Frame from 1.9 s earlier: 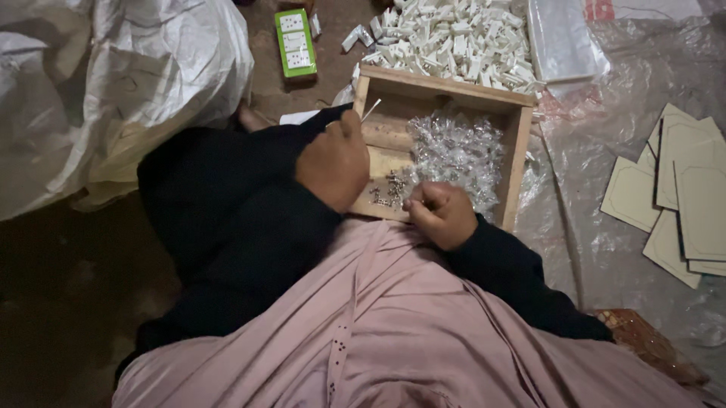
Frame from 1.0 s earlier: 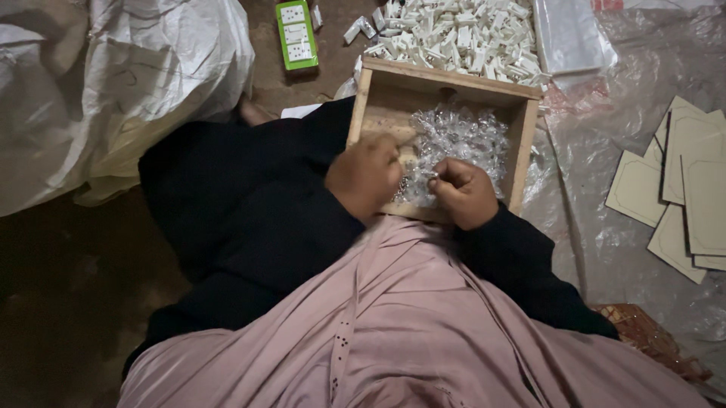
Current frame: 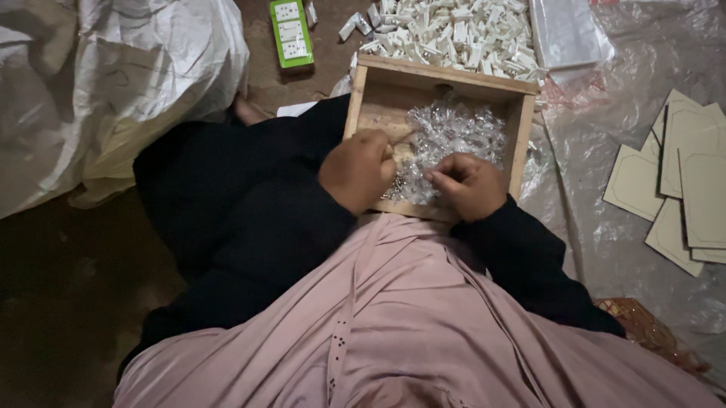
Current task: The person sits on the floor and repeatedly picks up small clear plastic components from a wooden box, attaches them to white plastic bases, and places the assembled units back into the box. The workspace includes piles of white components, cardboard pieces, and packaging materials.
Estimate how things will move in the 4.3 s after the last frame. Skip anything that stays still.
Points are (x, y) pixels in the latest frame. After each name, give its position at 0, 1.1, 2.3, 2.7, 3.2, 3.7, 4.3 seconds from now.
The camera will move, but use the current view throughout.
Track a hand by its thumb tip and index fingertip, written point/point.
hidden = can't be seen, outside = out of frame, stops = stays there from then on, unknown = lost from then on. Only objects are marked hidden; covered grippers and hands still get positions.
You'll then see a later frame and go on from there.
thin metal hand tool: (399, 139) (398, 150) (393, 149) (397, 154) (419, 153) (424, 152) (418, 165)
small clear plastic component: hidden hidden (410, 171) (409, 175) (414, 164) (420, 153) (419, 162)
left hand: (390, 160)/(385, 154) (408, 173)/(395, 178) (401, 172)/(399, 171) (405, 177)/(403, 177) (412, 169)/(408, 166) (409, 172)/(412, 161) (405, 180)/(411, 164)
right hand: (432, 176)/(432, 178) (432, 136)/(436, 126) (419, 175)/(416, 169) (416, 177)/(415, 171) (414, 175)/(411, 174) (428, 152)/(423, 153) (428, 154)/(424, 158)

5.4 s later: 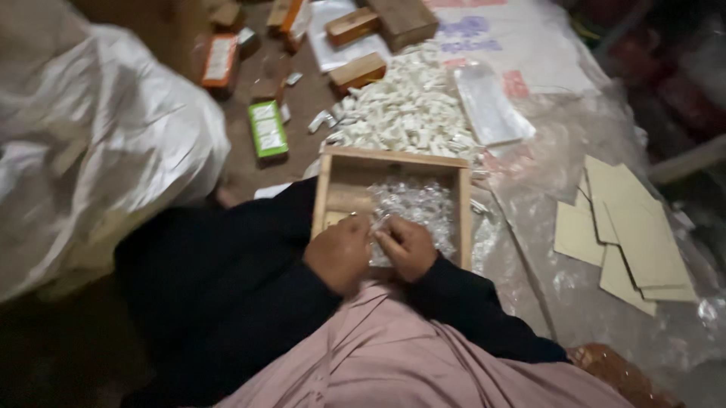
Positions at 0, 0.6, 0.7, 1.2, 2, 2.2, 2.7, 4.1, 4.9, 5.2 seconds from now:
thin metal hand tool: hidden hidden hidden (376, 228) (369, 221) (367, 219) (352, 212) (356, 226) stops
small clear plastic component: (377, 229) (385, 240) (384, 238) (384, 239) (386, 231) (379, 236) (441, 193) hidden hidden hidden
right hand: (379, 236)/(386, 242) (386, 245)/(390, 244) (389, 241)/(390, 242) (385, 241)/(387, 244) (389, 233)/(391, 232) (386, 238)/(387, 236) (437, 195)/(437, 188) (381, 242)/(376, 242) (381, 242)/(381, 238) (377, 240)/(379, 235)

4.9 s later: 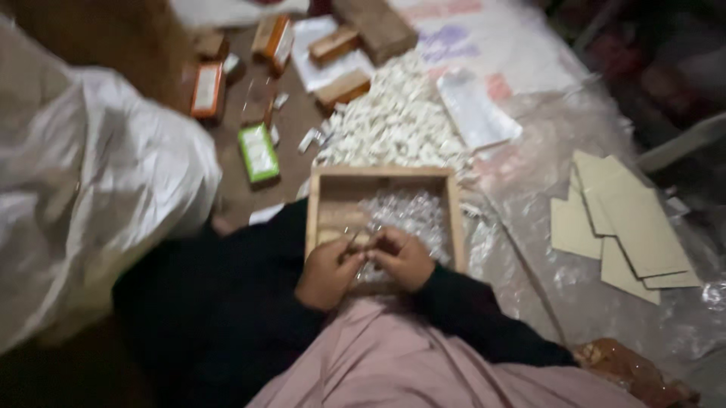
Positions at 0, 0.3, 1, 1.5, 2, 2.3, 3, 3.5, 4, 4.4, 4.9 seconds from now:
thin metal hand tool: (343, 240) (343, 239) (360, 242) hidden hidden hidden hidden (354, 238) (346, 232) (340, 228) (359, 243)
small clear plastic component: (368, 249) (361, 252) (367, 260) (378, 246) (372, 246) (368, 249) (367, 265) (367, 256) (378, 254) (379, 262) (369, 258)
left hand: (363, 257)/(360, 253) (356, 257)/(360, 256) (362, 262)/(357, 262) (363, 272)/(369, 260) (361, 265)/(363, 254) (356, 269)/(357, 264) (339, 246)/(336, 244) (363, 258)/(359, 254) (363, 258)/(359, 253) (335, 244)/(334, 242) (360, 262)/(357, 247)
right hand: (371, 255)/(370, 250) (366, 252)/(368, 248) (368, 263)/(367, 262) (385, 239)/(384, 245) (380, 240)/(379, 242) (374, 252)/(374, 248) (367, 266)/(375, 272) (372, 262)/(373, 262) (378, 256)/(382, 262) (379, 267)/(381, 269) (371, 263)/(375, 263)

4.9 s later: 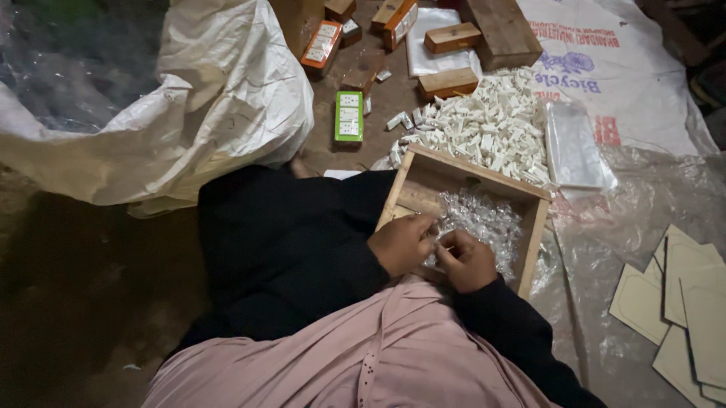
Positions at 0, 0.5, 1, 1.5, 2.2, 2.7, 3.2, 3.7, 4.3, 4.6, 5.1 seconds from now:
wooden box: (463, 223) (463, 223) (463, 223) (471, 214) (403, 197) (271, 253) (295, 242) (254, 258) stops
thin metal hand tool: (437, 223) (428, 216) (414, 206) hidden hidden hidden (206, 264) (309, 216) (296, 214) stops
small clear plastic component: (438, 241) (435, 241) (471, 219) hidden hidden hidden hidden hidden hidden hidden hidden
left hand: (432, 241)/(433, 227) (435, 233)/(427, 230) (420, 230)/(415, 231) (395, 204)/(391, 196) (337, 218)/(318, 217) (221, 311)/(206, 314) (216, 270)/(205, 262) (304, 229)/(304, 227) (297, 233)/(286, 227) (293, 225)/(290, 223) (301, 225)/(299, 224)
right hand: (438, 247)/(441, 248) (441, 246)/(438, 240) (471, 225)/(469, 216) (508, 200)/(542, 167) (466, 222)/(474, 209) (346, 235)/(356, 210) (379, 226)/(382, 203) (436, 189)/(441, 159) (331, 209)/(328, 192) (334, 225)/(323, 208) (330, 230)/(322, 209)

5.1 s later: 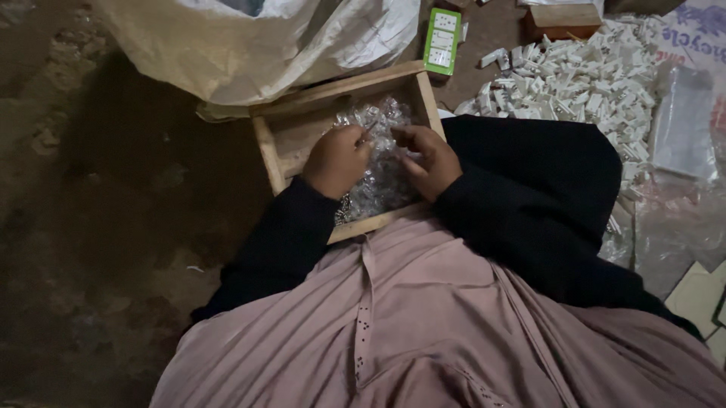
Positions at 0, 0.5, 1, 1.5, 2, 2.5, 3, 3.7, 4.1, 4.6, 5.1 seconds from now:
thin metal hand tool: (366, 131) (377, 136) (375, 139) hidden hidden hidden hidden hidden (380, 134) (384, 137) (386, 139)
small clear plastic component: hidden (394, 153) (395, 153) (397, 159) (410, 137) (403, 146) (407, 141) (412, 134) hidden hidden hidden
left hand: (370, 145)/(367, 143) (386, 147)/(383, 152) (388, 154)/(387, 150) (390, 157)/(384, 156) (389, 156)/(388, 154) (390, 161)/(392, 158) (388, 161)/(390, 162) (384, 147)/(382, 149) (378, 142)/(375, 144) (391, 152)/(389, 143) (395, 158)/(392, 152)
right hand: (398, 157)/(395, 133) (397, 158)/(398, 156) (400, 160)/(395, 161) (399, 164)/(398, 162) (414, 140)/(411, 140) (410, 144)/(408, 143) (401, 166)/(399, 160) (413, 143)/(410, 129) (407, 162)/(408, 150) (408, 153)/(406, 141) (409, 154)/(410, 132)

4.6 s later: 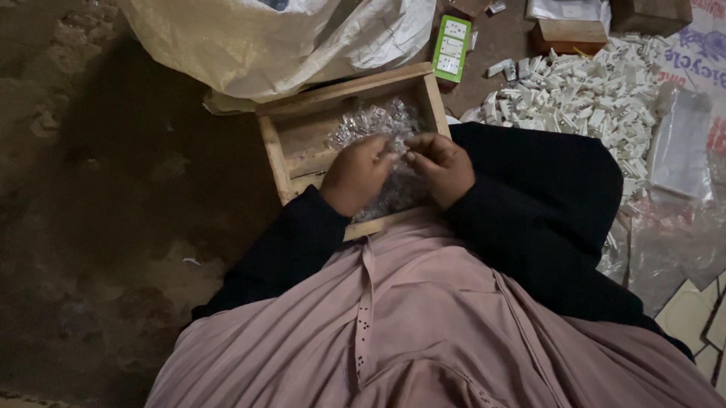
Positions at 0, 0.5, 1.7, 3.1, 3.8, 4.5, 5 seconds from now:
thin metal hand tool: (389, 138) (392, 141) hidden hidden hidden hidden (374, 135)
small clear plastic component: (400, 151) (403, 152) (401, 159) (377, 179) (388, 158) (395, 164) (404, 154)
left hand: (396, 153)/(393, 145) (399, 160)/(396, 154) (388, 168)/(387, 166) (366, 138)/(368, 135) (379, 160)/(377, 154) (373, 146)/(370, 140) (383, 155)/(379, 145)
right hand: (411, 156)/(410, 144) (412, 157)/(414, 135) (410, 159)/(405, 152) (383, 190)/(387, 184) (393, 160)/(396, 160) (395, 168)/(400, 171) (405, 158)/(406, 157)

